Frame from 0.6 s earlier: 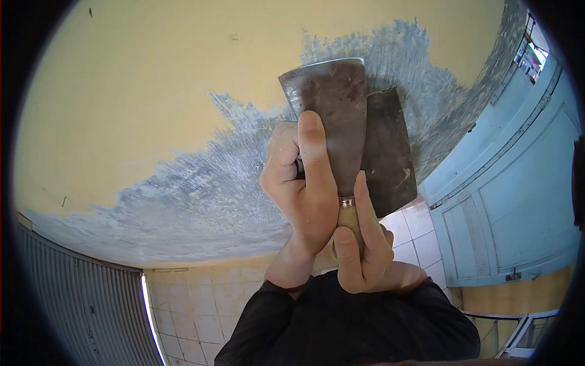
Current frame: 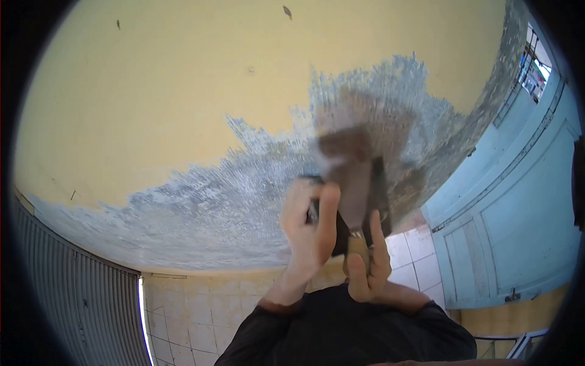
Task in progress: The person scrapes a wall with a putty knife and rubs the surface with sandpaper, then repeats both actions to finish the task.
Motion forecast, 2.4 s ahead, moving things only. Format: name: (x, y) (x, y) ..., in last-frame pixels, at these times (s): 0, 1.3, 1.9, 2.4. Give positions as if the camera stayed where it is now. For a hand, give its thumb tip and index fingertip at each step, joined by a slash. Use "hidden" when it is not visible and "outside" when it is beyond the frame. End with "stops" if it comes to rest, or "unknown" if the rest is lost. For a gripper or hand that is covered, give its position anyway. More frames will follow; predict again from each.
putty knife with wooden handle: (352, 197) (458, 160) stops
dark folded sandpaper: (352, 209) (322, 160) (335, 162) (295, 145)
left hand: (328, 184)/(326, 199) (338, 170)/(318, 137) (348, 173)/(327, 134) (320, 165)/(294, 118)
right hand: (357, 258)/(374, 218) (448, 204)/(453, 175) (440, 205)/(454, 179) (436, 207)/(445, 194)

